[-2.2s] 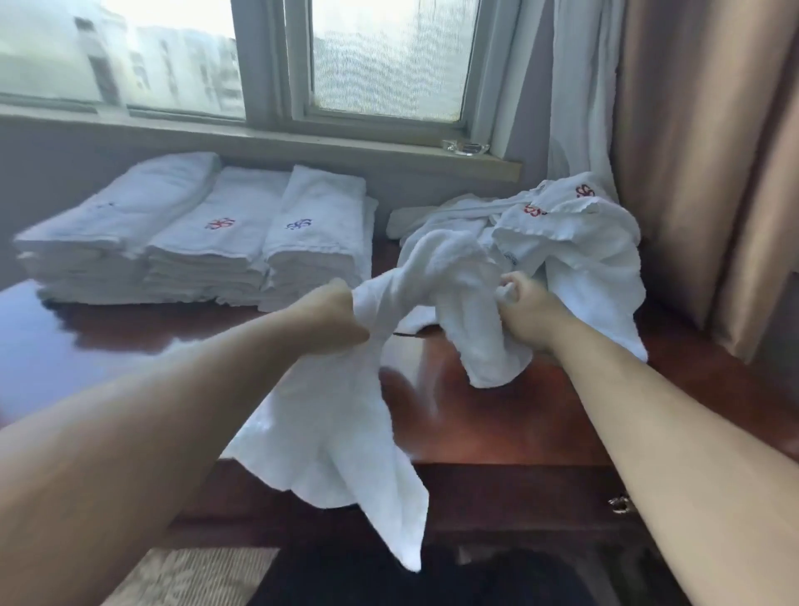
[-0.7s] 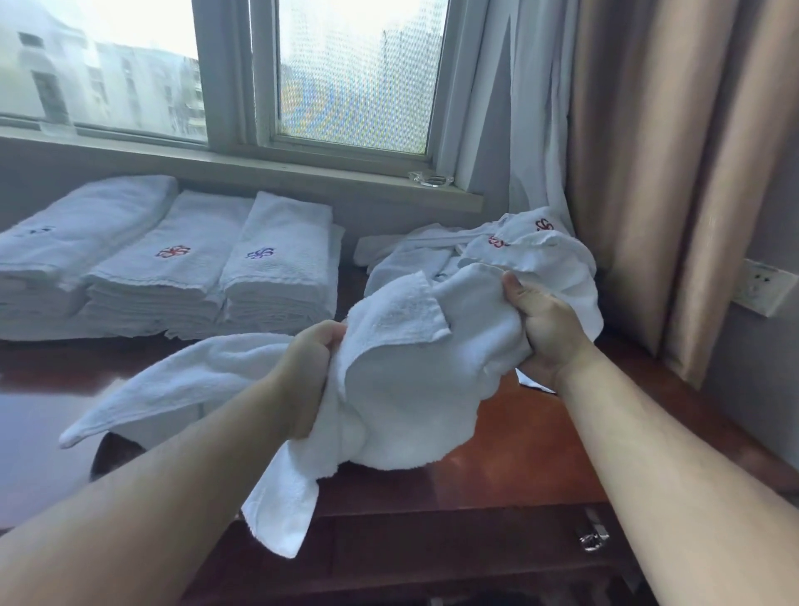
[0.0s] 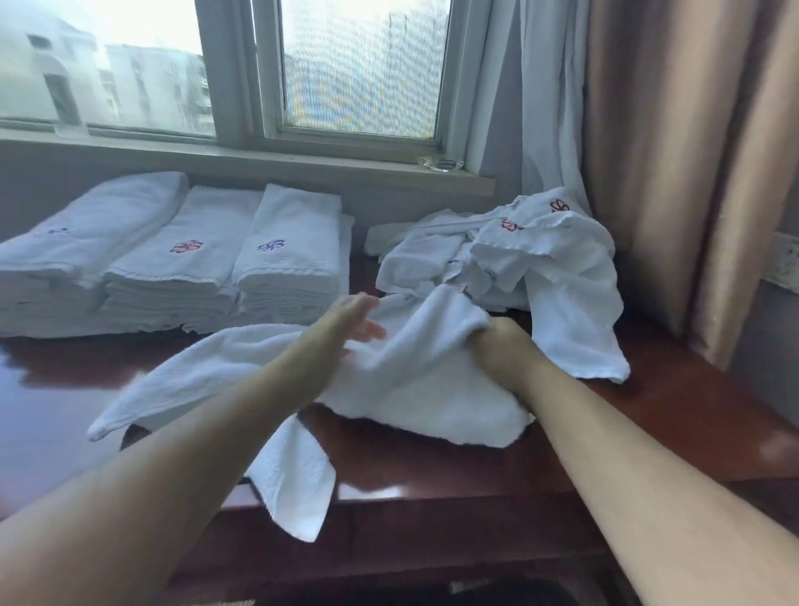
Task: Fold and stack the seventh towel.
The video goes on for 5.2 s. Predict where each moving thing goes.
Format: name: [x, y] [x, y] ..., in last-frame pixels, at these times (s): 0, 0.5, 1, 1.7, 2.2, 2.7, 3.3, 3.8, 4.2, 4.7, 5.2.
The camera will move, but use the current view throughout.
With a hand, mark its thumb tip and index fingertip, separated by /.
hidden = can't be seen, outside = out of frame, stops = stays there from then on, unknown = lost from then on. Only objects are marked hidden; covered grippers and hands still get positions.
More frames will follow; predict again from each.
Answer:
white towel with red flower emblem: [375, 381] [379, 402] [388, 368] [370, 433] [376, 450] [393, 452] [374, 441] [368, 453] [377, 458] [385, 444] [364, 435]
left hand: [372, 296]/[383, 300] [386, 318]/[373, 331] [349, 379]/[353, 365] [350, 375]/[319, 347] [267, 365]/[280, 371] [212, 354]/[290, 362] [251, 311]/[269, 334] [241, 377]/[236, 381] [180, 296]/[185, 286] [293, 379]/[299, 366] [219, 352]/[179, 381]
right hand: [453, 331]/[466, 346] [418, 411]/[416, 318] [480, 325]/[457, 307] [371, 383]/[370, 380] [324, 381]/[331, 401] [324, 375]/[319, 396] [337, 377]/[323, 379] [319, 379]/[316, 371] [315, 382]/[308, 387] [352, 400]/[349, 366] [348, 388]/[345, 365]

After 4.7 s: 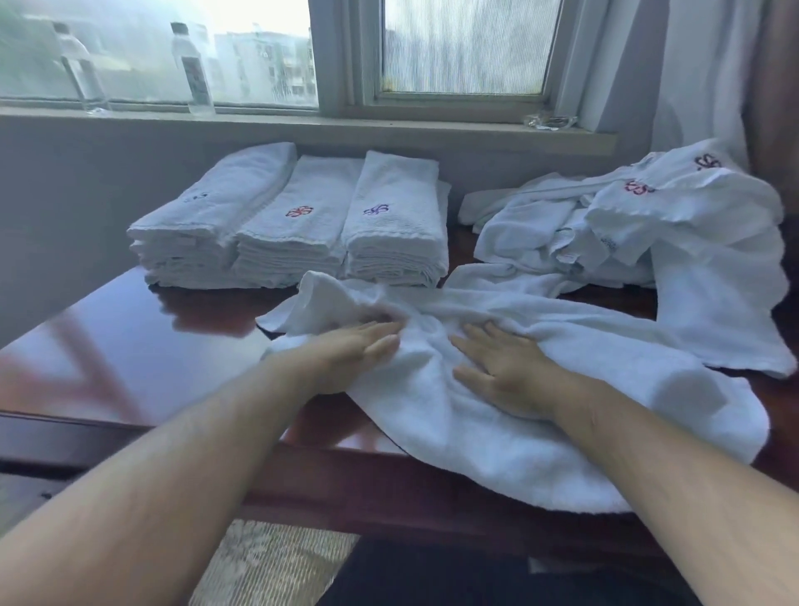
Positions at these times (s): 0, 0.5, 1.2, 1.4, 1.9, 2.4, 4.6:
white towel with red flower emblem: [487, 412] [465, 401] [450, 409] [445, 408] [428, 378] [472, 425] [477, 427]
left hand: [400, 338]/[403, 328] [333, 308]/[299, 332] [440, 352]/[433, 327] [426, 346]/[425, 348] [528, 369]/[545, 339] [561, 356]/[561, 320] [553, 371]/[541, 313]
right hand: [454, 365]/[449, 332] [451, 354]/[445, 331] [504, 331]/[505, 322] [570, 345]/[589, 366] [616, 327]/[623, 270] [673, 349]/[685, 359] [734, 295]/[729, 324]

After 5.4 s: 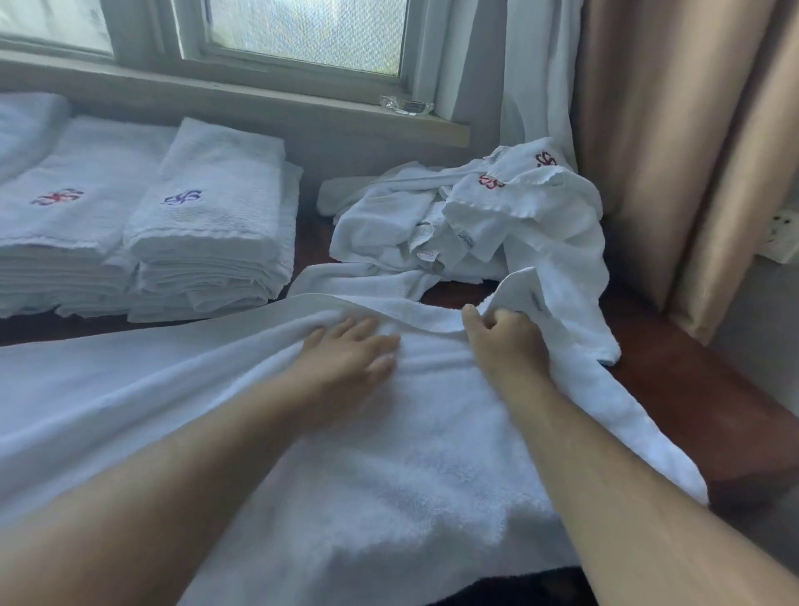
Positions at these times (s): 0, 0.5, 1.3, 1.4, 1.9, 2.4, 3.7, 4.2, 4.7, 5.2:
white towel with red flower emblem: [343, 437] [302, 450] [360, 425] [361, 426] [362, 427] [362, 466] [360, 475] [314, 478] [284, 466] [276, 447]
left hand: [393, 353]/[403, 332] [289, 375]/[256, 333] [379, 325]/[386, 267] [371, 325]/[376, 268] [380, 327]/[392, 316] [448, 386]/[438, 384] [476, 447]/[468, 429] [333, 394]/[339, 338] [200, 366]/[187, 310] [114, 352]/[96, 302]
right hand: [473, 308]/[480, 343] [361, 335]/[407, 297] [518, 285]/[503, 331] [524, 296]/[509, 332] [540, 310]/[521, 311] [585, 322]/[573, 340] [531, 360]/[544, 357] [437, 345]/[441, 345] [263, 375]/[317, 332] [107, 476]/[137, 402]

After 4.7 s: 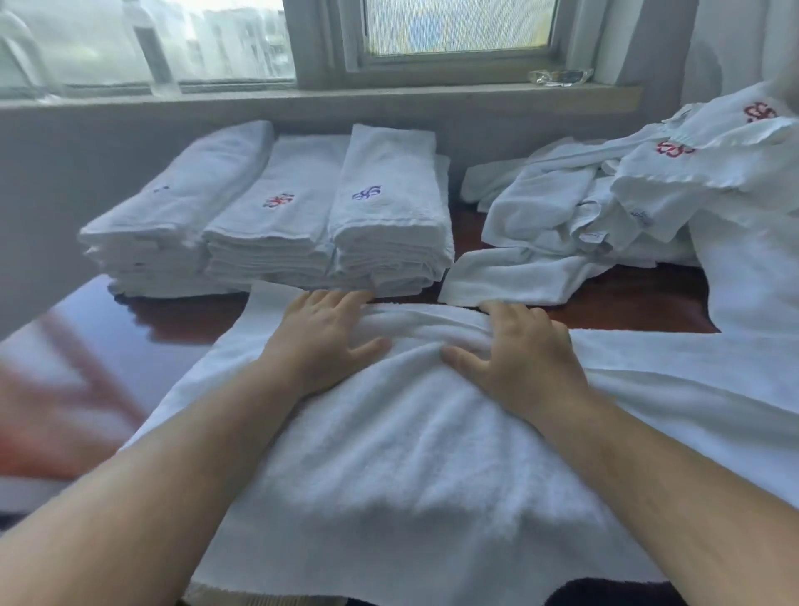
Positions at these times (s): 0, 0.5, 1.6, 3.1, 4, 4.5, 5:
white towel with red flower emblem: [456, 431] [454, 412] [431, 435] [435, 431] [461, 434] [469, 414] [515, 420]
left hand: [387, 336]/[371, 289] [329, 320]/[315, 280] [215, 317]/[170, 329] [198, 327]/[187, 330] [427, 366]/[421, 324] [673, 397]/[685, 341] [715, 429]/[705, 372]
right hand: [441, 347]/[481, 312] [339, 413]/[347, 360] [328, 395]/[359, 374] [348, 392]/[347, 395] [511, 351]/[527, 315] outside/[786, 369] outside

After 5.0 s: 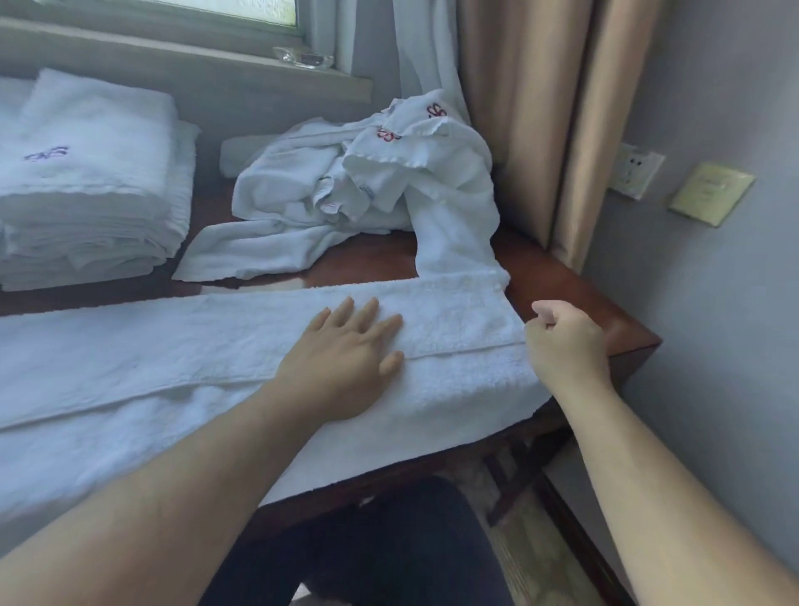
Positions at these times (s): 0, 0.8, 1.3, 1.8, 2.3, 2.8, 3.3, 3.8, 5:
white towel with red flower emblem: [256, 381] [262, 375] [252, 343] [279, 350] [258, 350] [193, 356] [82, 370] [85, 359] [204, 351]
left hand: [397, 348]/[399, 308] [414, 331]/[409, 355] [378, 292]/[359, 316] [386, 279]/[364, 277] [285, 257]/[281, 273] outside outside outside [142, 300]/[153, 303]
right hand: [539, 320]/[529, 306] [553, 319]/[557, 307] [517, 280]/[517, 281] [490, 254]/[516, 281] [371, 294]/[376, 292] outside outside outside [266, 279]/[279, 291]

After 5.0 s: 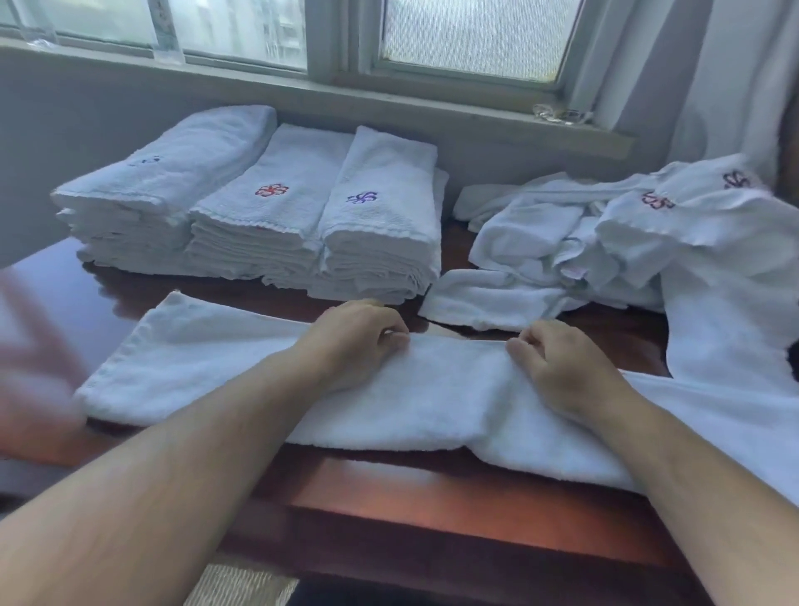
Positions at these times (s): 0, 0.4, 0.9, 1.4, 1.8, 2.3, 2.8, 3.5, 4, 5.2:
white towel with red flower emblem: [437, 394] [434, 388] [454, 397] [457, 396] [469, 401] [470, 404] [479, 398] [435, 387] [421, 386] [367, 368]
left hand: [403, 333]/[407, 336] [401, 313]/[408, 312] [428, 375]/[427, 331] [459, 399]/[459, 344] [457, 455]/[450, 409] [430, 369]/[458, 383] [474, 422]/[480, 355] [549, 419]/[544, 369] [557, 425]/[552, 372] [310, 299]/[317, 309]
right hand: [509, 340]/[518, 355] [501, 345]/[518, 348] [501, 382]/[486, 362] [493, 398]/[486, 355] [503, 398]/[493, 360] [514, 386]/[498, 376] [530, 387]/[533, 348] [769, 445]/outside outside [364, 385]/[366, 375]

